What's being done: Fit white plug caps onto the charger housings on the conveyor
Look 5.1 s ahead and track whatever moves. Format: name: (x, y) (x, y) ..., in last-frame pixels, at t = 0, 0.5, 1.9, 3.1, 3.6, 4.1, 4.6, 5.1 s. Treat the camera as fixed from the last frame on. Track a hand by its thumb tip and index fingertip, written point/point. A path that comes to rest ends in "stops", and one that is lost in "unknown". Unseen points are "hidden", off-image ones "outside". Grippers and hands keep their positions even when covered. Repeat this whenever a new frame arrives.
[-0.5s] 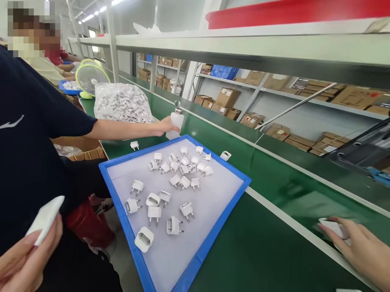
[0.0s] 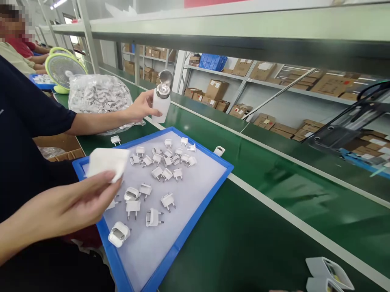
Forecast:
white charger housing: (325, 269) (325, 269) (325, 269) outside outside outside outside outside
white charger housing: (324, 286) (324, 286) (324, 286) outside outside outside outside outside
white charger housing: (219, 151) (219, 151) (247, 180) outside outside outside outside outside
left hand: (101, 183)/(127, 183) outside/(273, 279) (275, 198)/(271, 188) outside outside outside/(333, 288) (175, 222)/(168, 211) (166, 228)/(152, 223)

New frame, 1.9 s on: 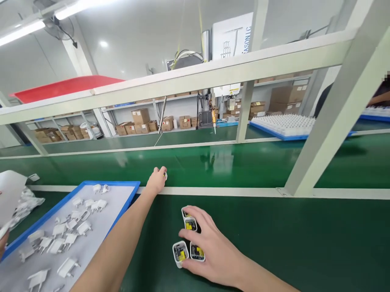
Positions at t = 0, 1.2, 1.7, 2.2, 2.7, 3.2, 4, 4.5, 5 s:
white charger housing: (186, 213) (185, 215) (184, 226) (182, 231) stops
white charger housing: (191, 225) (194, 224) (198, 231) stops
white charger housing: (180, 253) (189, 236) (187, 245) (185, 253) (192, 252) stops
white charger housing: (197, 251) (202, 241) (200, 252) (201, 256) (207, 253) stops
white charger housing: (165, 174) (179, 244) (177, 246) (171, 254) (177, 254) stops
white plug cap: hidden hidden hidden hidden hidden outside (60, 269) (62, 270) (74, 246)
left hand: (169, 177)/(166, 172) (187, 257)/(184, 238) (195, 268)/(185, 222) (191, 275)/(173, 212) (75, 265)/(75, 261) (49, 281)/(41, 290) (56, 278)/(64, 264) (66, 279)/(67, 269) (86, 245)/(82, 246)
right hand: (185, 264)/(181, 243) (188, 245)/(185, 234) (183, 240)/(179, 224) (183, 234)/(181, 218) (193, 211)/(193, 204) (192, 214)/(192, 207) (192, 216)/(192, 216) (194, 221)/(192, 221) (195, 220)/(194, 219)

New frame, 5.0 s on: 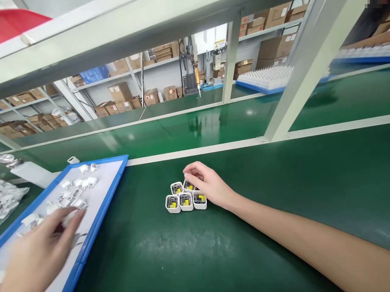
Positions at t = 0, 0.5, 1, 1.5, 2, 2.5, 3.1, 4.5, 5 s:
white charger housing: (190, 186) (190, 186) (190, 186) (194, 188) (196, 184) (195, 185) (194, 187) (199, 166) (199, 166)
white plug cap: (72, 216) (158, 173) (189, 169) (198, 168) (202, 174) (198, 178) (197, 182) (198, 161) (198, 161)
white plug cap: hidden hidden hidden hidden hidden hidden hidden (142, 181) (198, 165)
left hand: (83, 213)/(82, 215) (167, 170)/(165, 178) (185, 165)/(187, 160) (193, 187)/(199, 183) (201, 183)/(198, 181) (200, 185)/(195, 186) (196, 187)/(195, 187) (145, 180)/(146, 184) (181, 191)/(182, 169)
right hand: (186, 175)/(185, 175) (192, 170)/(189, 170) (191, 168)/(189, 165) (196, 162)/(193, 160) (199, 170)/(197, 169) (195, 178)/(194, 177) (193, 180)/(194, 182) (207, 159)/(209, 157) (199, 167)/(196, 167)

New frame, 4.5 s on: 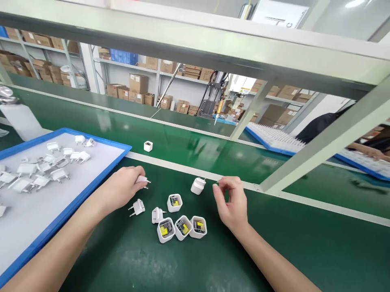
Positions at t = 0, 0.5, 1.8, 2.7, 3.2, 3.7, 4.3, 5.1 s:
white charger housing: (175, 203) (175, 203) (182, 202) (181, 201) (186, 212) (195, 189) (202, 169) (205, 157)
white charger housing: (197, 187) (197, 187) (197, 187) (197, 187) (197, 187) (204, 180) (209, 160) (241, 165)
white charger housing: (148, 146) (148, 146) (148, 146) (148, 146) (148, 146) (148, 146) (148, 146) (246, 157)
white plug cap: (200, 182) (200, 182) (200, 182) (200, 182) (205, 180) (210, 178) (204, 157) (226, 164)
white plug cap: (142, 180) (213, 189) (186, 199) (182, 201) (191, 231) (211, 192) (226, 163) (221, 151)
left hand: (146, 180)/(144, 184) (183, 208)/(187, 185) (189, 211)/(181, 206) (188, 213)/(182, 206) (196, 227)/(196, 217) (197, 209)/(192, 195) (191, 171)/(180, 163) (199, 157)/(195, 156)
right hand: (215, 185)/(218, 184) (206, 190)/(201, 188) (189, 197)/(188, 203) (192, 199)/(188, 206) (196, 216)/(192, 212) (200, 179)/(201, 175) (200, 163)/(203, 161) (233, 153)/(230, 155)

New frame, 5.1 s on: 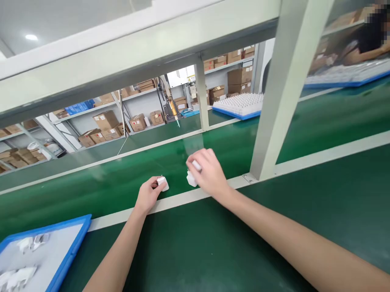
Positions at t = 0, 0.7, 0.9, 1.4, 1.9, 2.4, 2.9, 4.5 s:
white charger housing: (163, 185) (155, 188) stops
white charger housing: (197, 165) (173, 216) (169, 215) (196, 232) (201, 235) (208, 270) (213, 269) (189, 263)
white plug cap: (179, 189) (202, 211) (202, 211) (202, 211) (202, 211) (202, 211) hidden hidden
white plug cap: (161, 180) (168, 188) (171, 190) (178, 198) stops
white plug cap: hidden hidden hidden hidden (135, 267) (187, 254) (190, 240) (194, 259)
left hand: (165, 181)/(164, 179) (6, 267)/(10, 257) outside outside (143, 267)/(147, 239) (177, 244)/(182, 241) outside/(201, 265) (184, 277)/(176, 283)
right hand: (189, 161)/(188, 165) (149, 247)/(140, 234) (150, 248)/(138, 237) (173, 282)/(160, 264) (185, 266)/(183, 248) (178, 268)/(178, 251) (184, 251)/(184, 235) (184, 261)/(187, 262)

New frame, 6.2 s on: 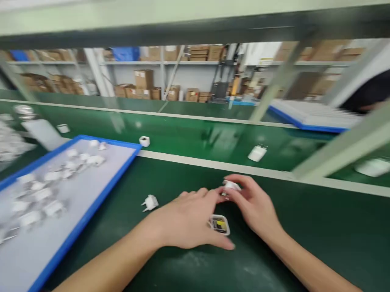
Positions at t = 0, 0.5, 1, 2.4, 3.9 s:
white charger housing: (219, 225) (222, 218) (216, 217) (220, 211) (278, 152)
white charger housing: (144, 141) (144, 141) (144, 141) (144, 141) (201, 154)
white plug cap: (151, 203) (151, 203) (151, 203) (151, 203) (176, 174)
white plug cap: (231, 187) (228, 212) (222, 214) (227, 207) (281, 148)
left hand: (236, 244)/(224, 207) (224, 227)/(223, 223) (221, 222)/(218, 224) (225, 229)/(221, 221) (183, 170)/(181, 167)
right hand: (229, 188)/(229, 182) (224, 216)/(222, 206) (221, 212)/(216, 209) (228, 206)/(231, 213) (199, 155)/(193, 150)

